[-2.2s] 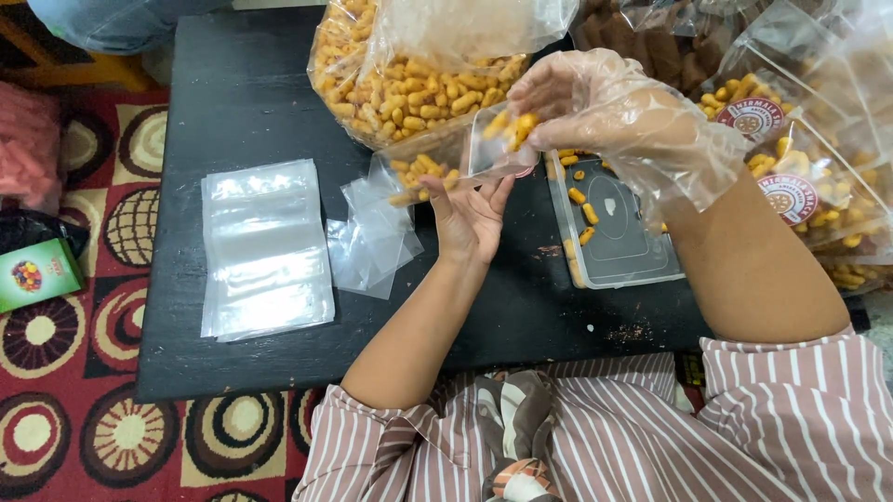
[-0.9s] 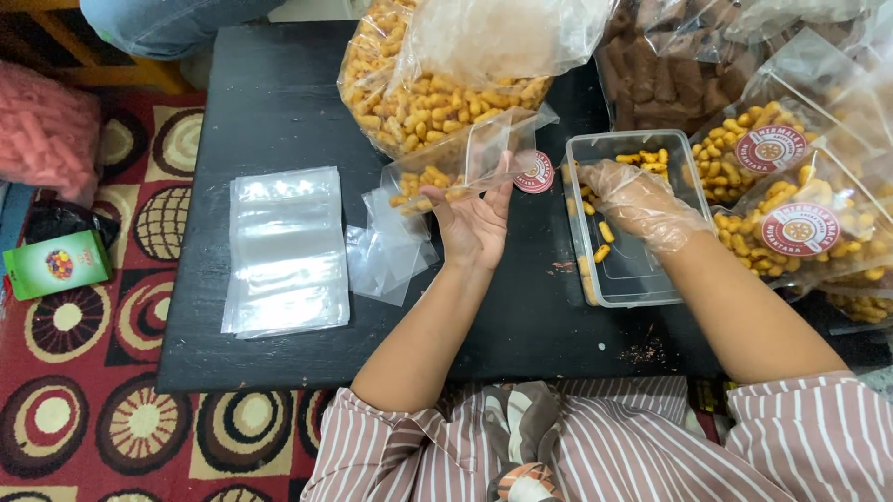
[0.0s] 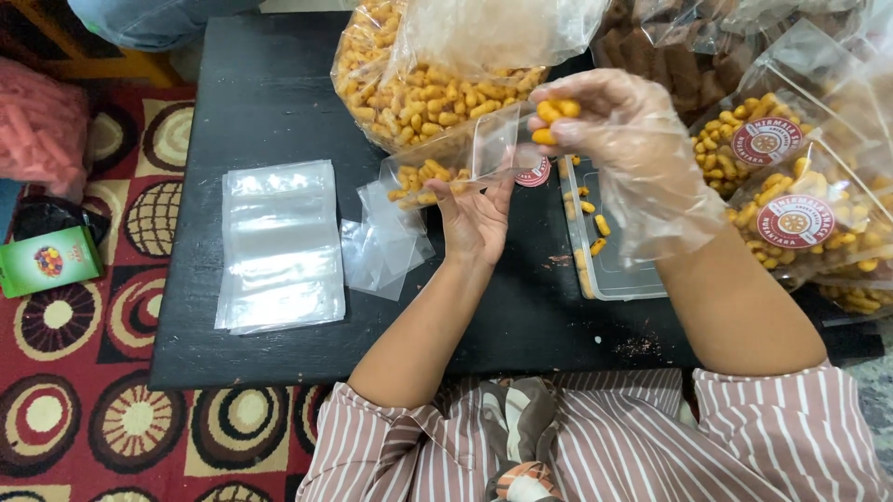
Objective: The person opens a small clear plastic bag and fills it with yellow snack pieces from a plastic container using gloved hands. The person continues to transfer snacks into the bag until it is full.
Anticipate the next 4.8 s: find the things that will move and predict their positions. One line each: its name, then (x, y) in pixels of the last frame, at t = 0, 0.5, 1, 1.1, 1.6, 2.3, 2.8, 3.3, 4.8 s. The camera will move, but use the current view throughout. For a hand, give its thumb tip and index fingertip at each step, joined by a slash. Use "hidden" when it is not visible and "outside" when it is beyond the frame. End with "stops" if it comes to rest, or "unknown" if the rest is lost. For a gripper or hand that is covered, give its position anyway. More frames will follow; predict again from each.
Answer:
small clear plastic snack bag: (453, 160) (453, 161) (456, 152) (456, 152) (457, 151) (456, 157) (471, 164) (483, 162) (545, 218)
handful of yellow snack pieces: hidden hidden hidden hidden hidden hidden (589, 134) (561, 146) hidden
left hand: (429, 183)/(471, 143) (427, 182)/(468, 139) (408, 177)/(462, 141) (407, 177)/(466, 141) (407, 178)/(466, 141) (423, 175)/(462, 139) (433, 183)/(479, 147) (443, 175)/(502, 144) (540, 278)/(492, 186)
right hand: (548, 130)/(550, 95) (519, 158)/(528, 111) (606, 230)/(579, 182) (607, 234)/(579, 178) (579, 216)/(574, 196) (590, 216)/(577, 208) (580, 166)/(575, 122) (553, 172)/(552, 140) (746, 207)/(723, 206)

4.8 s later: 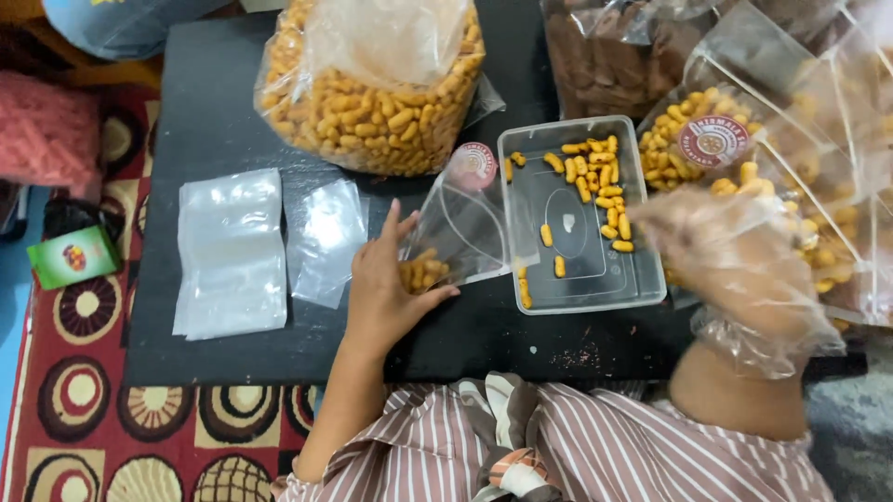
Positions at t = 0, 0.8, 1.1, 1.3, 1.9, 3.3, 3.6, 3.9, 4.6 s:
small clear plastic snack bag: (458, 234) (458, 246) (463, 245) (466, 243) (489, 238) (498, 209) (500, 205) (496, 199) (501, 213)
handful of yellow snack pieces: hidden hidden (572, 198) (576, 189) (520, 243) hidden hidden hidden hidden
left hand: (458, 293)/(396, 206) (447, 296)/(422, 224) (451, 295)/(429, 222) (453, 293)/(436, 218) (476, 283)/(455, 223) (477, 263)/(451, 204) (482, 259)/(456, 201) (481, 254)/(453, 198) (483, 262)/(457, 209)
right hand: (654, 228)/(634, 225) (570, 189)/(571, 178) (585, 210)/(573, 199) (581, 208)/(576, 192) (547, 219)/(524, 194) (602, 311)/(626, 291) (600, 310)/(628, 293) (602, 312)/(629, 294) (603, 305)/(635, 288)

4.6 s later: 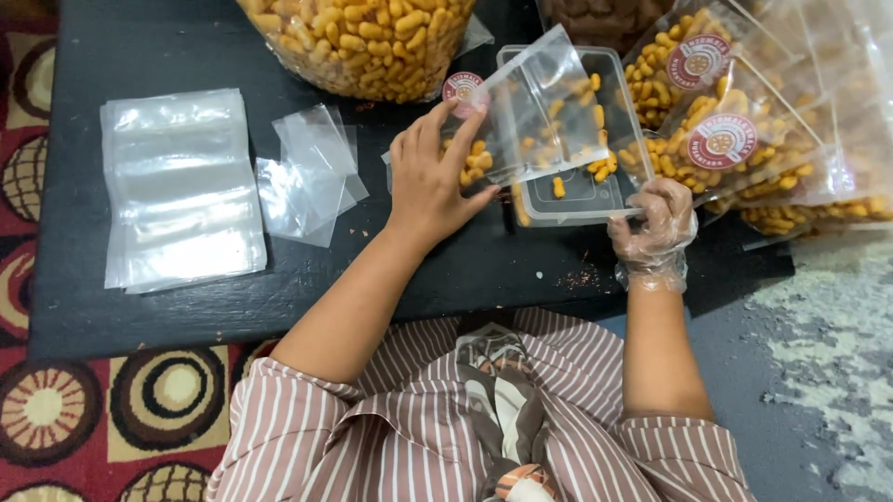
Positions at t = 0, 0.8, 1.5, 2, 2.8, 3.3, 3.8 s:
small clear plastic snack bag: (519, 123) (520, 156) (500, 135) (496, 132) (496, 126) (491, 120) (491, 116)
handful of yellow snack pieces: hidden hidden hidden hidden (619, 91) (587, 84) hidden
left hand: (492, 184)/(480, 114) (484, 212)/(500, 131) (468, 182)/(474, 109) (467, 183)/(473, 112) (466, 173)/(462, 108) (466, 176)/(458, 105) (468, 175)/(452, 101)
right hand: (609, 218)/(632, 204) (640, 181)/(645, 169) (549, 144)/(545, 143) (541, 158)/(528, 149) (607, 110)/(608, 80) (582, 101)/(588, 68) (572, 95)/(570, 50)

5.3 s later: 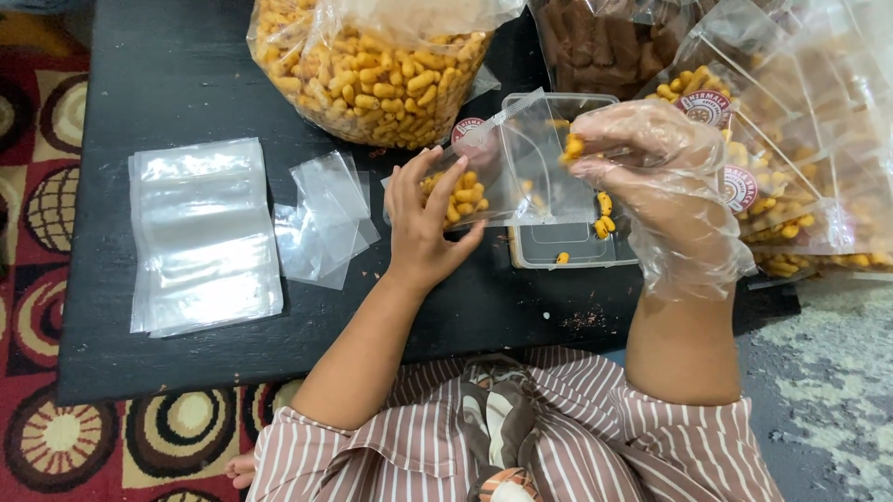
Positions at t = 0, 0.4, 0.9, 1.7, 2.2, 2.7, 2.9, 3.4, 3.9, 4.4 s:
small clear plastic snack bag: (502, 170) (498, 168) (498, 164) (501, 165) (455, 184) (402, 303) (398, 286) (381, 267) (376, 275) (424, 254)
left hand: (482, 217)/(463, 163) (479, 213)/(459, 157) (479, 213)/(459, 159) (483, 220)/(458, 159) (460, 245)/(405, 182) (401, 322)/(343, 285) (403, 313)/(346, 280) (394, 293)/(323, 270) (404, 306)/(325, 272) (419, 261)/(394, 254)
right hand: (565, 166)/(579, 134) (607, 146)/(608, 124) (529, 221)/(541, 207) (559, 167)/(573, 130) (624, 207)/(606, 203) (434, 329)/(429, 307) (410, 301)/(401, 299) (373, 285)/(370, 285) (373, 296)/(372, 289) (466, 243)/(457, 231)

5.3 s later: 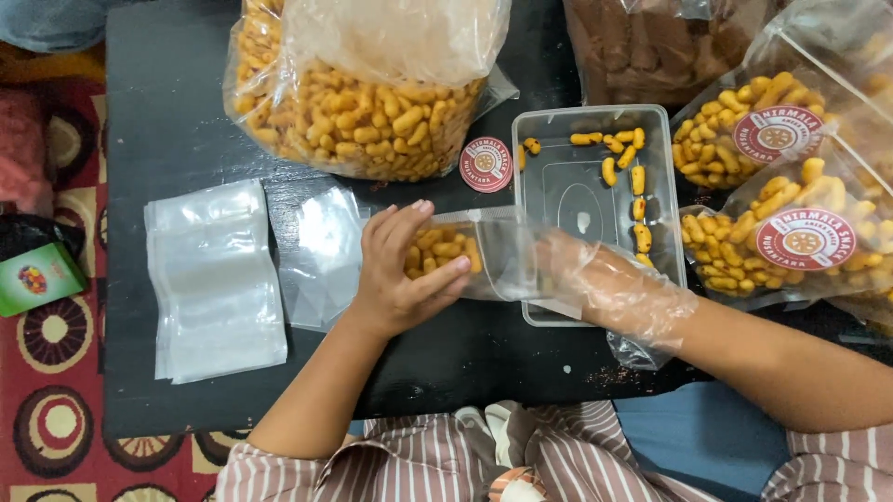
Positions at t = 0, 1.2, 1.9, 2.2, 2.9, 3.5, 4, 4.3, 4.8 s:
small clear plastic snack bag: (477, 254) (463, 252) (458, 217) (459, 205) (466, 205) (463, 209) (472, 218) (481, 234) (473, 226)
handful of yellow snack pieces: hidden hidden hidden hidden hidden hidden (604, 156) (576, 217) hidden
left hand: (467, 274)/(474, 268) (461, 276)/(434, 255) (459, 265)/(411, 225) (461, 253)/(386, 211) (464, 253)/(392, 215) (465, 258)/(393, 217) (469, 261)/(405, 228) (474, 271)/(414, 245) (470, 268)/(400, 243)
right hand: (538, 300)/(521, 280) (589, 230)/(592, 208) (519, 208)/(502, 194) (607, 135)/(593, 106) (569, 135)/(584, 154) (579, 198)/(582, 186) (588, 177)/(578, 150) (563, 244)/(553, 222) (609, 190)/(603, 161)

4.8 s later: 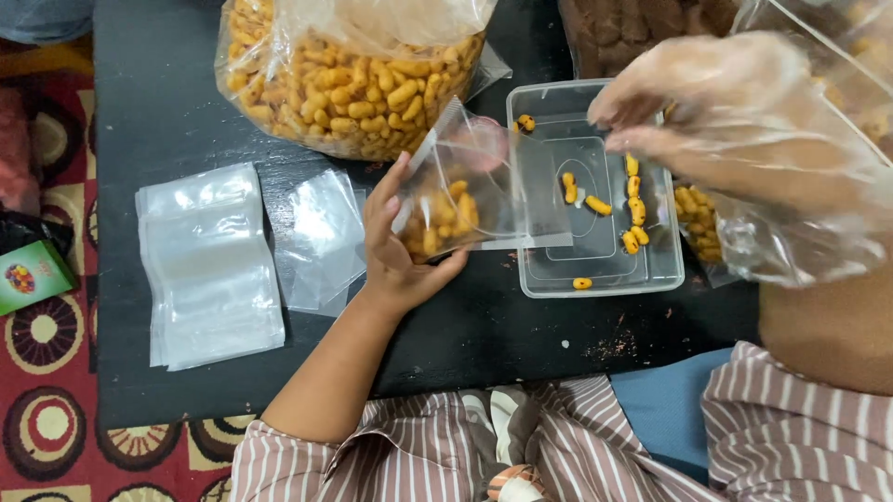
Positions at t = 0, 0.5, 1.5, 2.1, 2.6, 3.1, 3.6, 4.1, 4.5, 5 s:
small clear plastic snack bag: (472, 190) (466, 186) (478, 169) (469, 170) (471, 180) (471, 182) (483, 184) (476, 188) stops
left hand: (469, 236)/(400, 203) (467, 233)/(401, 198) (480, 225)/(407, 169) (475, 231)/(393, 176) (480, 237)/(398, 192) (478, 235)/(397, 193) (482, 238)/(405, 199) (475, 237)/(396, 194) (476, 237)/(393, 192) (476, 238)/(390, 189)
right hand: (605, 146)/(599, 116) (539, 168)/(577, 188) (544, 152)/(549, 122) (566, 141)/(513, 150) (511, 152)/(522, 146) (532, 142)/(531, 147) (564, 170)/(552, 125) (599, 168)/(610, 196) (581, 181)/(594, 197) (556, 215)/(573, 220)

